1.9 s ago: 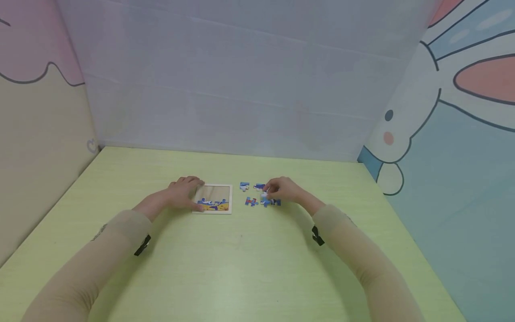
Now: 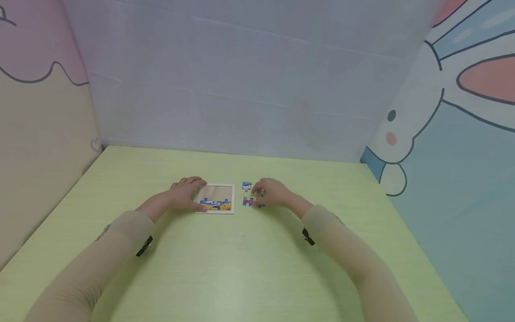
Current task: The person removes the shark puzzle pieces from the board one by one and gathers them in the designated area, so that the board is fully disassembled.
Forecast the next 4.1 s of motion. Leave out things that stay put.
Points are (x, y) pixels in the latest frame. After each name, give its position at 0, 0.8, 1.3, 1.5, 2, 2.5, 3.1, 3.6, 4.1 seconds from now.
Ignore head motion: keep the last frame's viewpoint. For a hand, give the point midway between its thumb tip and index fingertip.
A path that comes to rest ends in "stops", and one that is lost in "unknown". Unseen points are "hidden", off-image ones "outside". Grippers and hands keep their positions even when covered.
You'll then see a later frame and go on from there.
orange and blue corner puzzle piece: (226, 206) (226, 206) (226, 206) (226, 206) (226, 206) (226, 206) (226, 206) (225, 205) (239, 202)
right hand: (251, 200) (255, 204) (249, 202) (248, 201) (234, 200) (225, 203) (225, 204) (226, 200) (238, 196)

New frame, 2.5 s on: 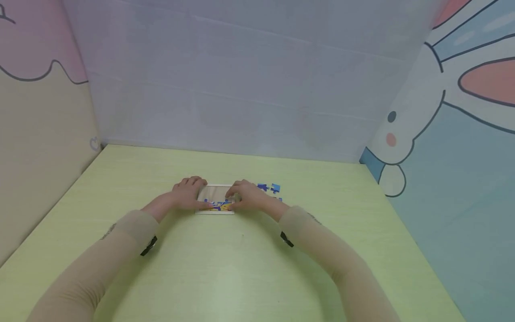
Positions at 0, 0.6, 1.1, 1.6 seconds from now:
orange and blue corner puzzle piece: (227, 207) (226, 206) (225, 206) (239, 203)
right hand: (225, 203) (225, 204) (226, 201) (238, 197)

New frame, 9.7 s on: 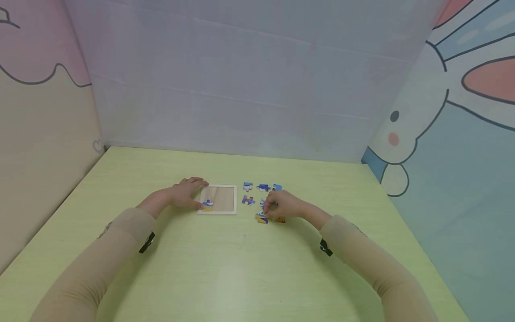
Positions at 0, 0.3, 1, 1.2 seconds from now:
right hand: (265, 215) (263, 214) (243, 201) (234, 200)

